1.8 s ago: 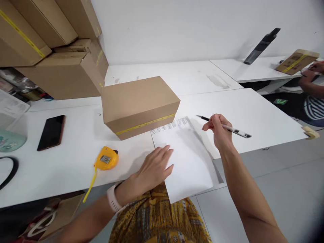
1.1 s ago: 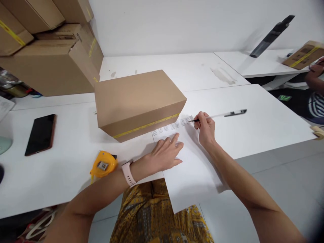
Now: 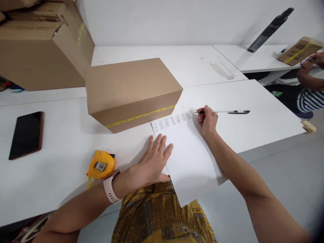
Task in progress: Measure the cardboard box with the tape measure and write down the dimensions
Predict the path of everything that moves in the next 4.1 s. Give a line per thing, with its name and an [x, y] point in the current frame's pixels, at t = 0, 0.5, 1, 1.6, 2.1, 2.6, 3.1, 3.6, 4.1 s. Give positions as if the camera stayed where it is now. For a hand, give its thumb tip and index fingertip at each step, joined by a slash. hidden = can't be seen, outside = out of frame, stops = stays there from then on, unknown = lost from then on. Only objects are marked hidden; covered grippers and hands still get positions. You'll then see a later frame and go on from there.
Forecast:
black and clear pen: [222, 112] [221, 111] [182, 121] [178, 128] stops
right hand: [206, 103]/[198, 112] [201, 105]/[198, 112] [161, 127]/[165, 130] [155, 132]/[163, 134] stops

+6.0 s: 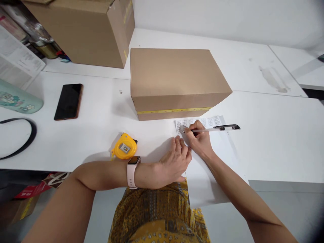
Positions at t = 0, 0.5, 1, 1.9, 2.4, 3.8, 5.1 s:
black and clear pen: [211, 130] [212, 129] [212, 129] [233, 140] [222, 144] [220, 147] [220, 147]
yellow tape measure: [125, 147] [125, 147] [125, 147] [125, 147] [127, 147] [97, 62] [219, 128]
left hand: [184, 177]/[189, 146] [184, 178]/[189, 146] [184, 176]/[188, 148] [185, 178]/[188, 148] [137, 155]/[127, 135] [92, 46]/[108, 53] [275, 119]/[218, 115]
right hand: [185, 129]/[192, 133] [186, 129]/[192, 133] [186, 128]/[192, 132] [207, 124]/[207, 124] [234, 136]/[223, 124] [211, 63]/[210, 73] [172, 35]/[181, 46]

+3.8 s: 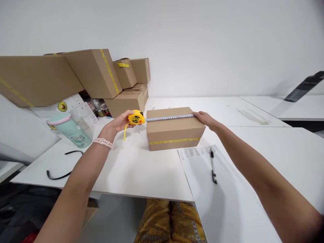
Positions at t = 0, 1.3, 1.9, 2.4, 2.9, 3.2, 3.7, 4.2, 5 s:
yellow tape measure: [136, 118] [187, 139] [195, 148] [190, 157] [147, 145] [146, 130] [179, 165] [183, 167] [182, 201]
cardboard box with yellow tape: [175, 128] [175, 128] [175, 128] [175, 128] [175, 128] [177, 123] [177, 120] [176, 120] [175, 130]
left hand: [136, 113]/[141, 114] [197, 132]/[191, 136] [206, 142]/[194, 144] [203, 167]/[190, 152] [152, 144]/[147, 137] [154, 131]/[147, 124] [189, 173]/[183, 157] [192, 177]/[184, 160] [190, 226]/[184, 183]
right hand: [192, 113]/[195, 118] [169, 104]/[175, 107] [169, 108]/[176, 110] [182, 89]/[185, 96] [201, 119]/[198, 116] [195, 106]/[196, 109] [192, 106]/[182, 99] [189, 108]/[179, 102] [183, 123]/[183, 111]

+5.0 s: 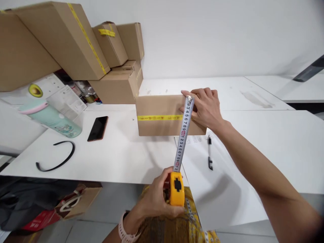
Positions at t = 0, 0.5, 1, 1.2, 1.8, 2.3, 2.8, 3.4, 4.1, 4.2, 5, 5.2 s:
black and clear pen: [210, 153] [210, 153] [210, 153] [209, 153] [205, 150] [204, 143] [205, 140] [202, 137] stops
yellow tape measure: [176, 190] [180, 214] [172, 187] [154, 168] [145, 156] stops
left hand: [183, 213]/[179, 172] [183, 240]/[183, 191] [175, 201]/[164, 163] [158, 175]/[152, 153] [193, 175]/[189, 156] [198, 176]/[189, 155] stops
right hand: [181, 108]/[181, 94] [222, 130]/[211, 127] [199, 155]/[201, 157] [203, 147]/[208, 147] [202, 145]/[196, 150] [186, 141]/[189, 142] [187, 139]/[191, 142] stops

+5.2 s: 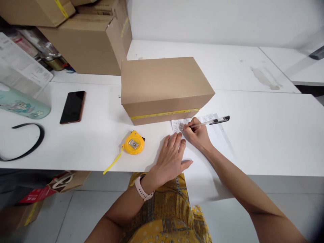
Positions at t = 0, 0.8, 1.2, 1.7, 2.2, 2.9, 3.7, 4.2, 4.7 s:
black and clear pen: [206, 124] [208, 122] [208, 122] [208, 122] [209, 122] [209, 122] [223, 123] [237, 140] [266, 180]
yellow tape measure: [134, 143] [134, 143] [134, 143] [134, 143] [134, 143] [134, 143] [134, 143] [137, 143] [171, 194]
right hand: [184, 127]/[190, 129] [186, 126]/[191, 128] [186, 126]/[191, 128] [186, 126]/[191, 128] [187, 125]/[191, 128] [188, 125]/[192, 128] [197, 120]/[201, 124] [246, 135]/[239, 127] [184, 188]/[173, 189]

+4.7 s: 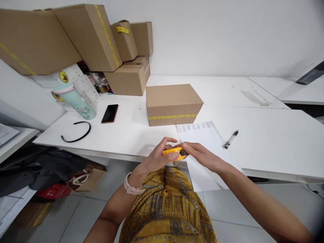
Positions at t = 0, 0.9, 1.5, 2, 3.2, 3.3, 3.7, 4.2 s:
yellow tape measure: [175, 154] [123, 97] [134, 94] [134, 94] [183, 123] [182, 121] [144, 128] [139, 107]
cardboard box with yellow tape: [173, 105] [173, 105] [173, 105] [173, 105] [173, 105] [173, 105] [173, 105] [172, 98]
left hand: [178, 154]/[177, 144] [127, 89]/[129, 92] [139, 85]/[139, 91] [139, 85]/[140, 89] [188, 107]/[185, 117] [188, 108]/[185, 117] [153, 127]/[145, 122] [145, 102]/[139, 101]
right hand: [181, 144]/[176, 154] [196, 91]/[200, 93] [190, 90]/[187, 97] [191, 91]/[195, 95] [168, 84]/[174, 86] [170, 79]/[174, 83] [203, 86]/[197, 91] [190, 75]/[193, 85]

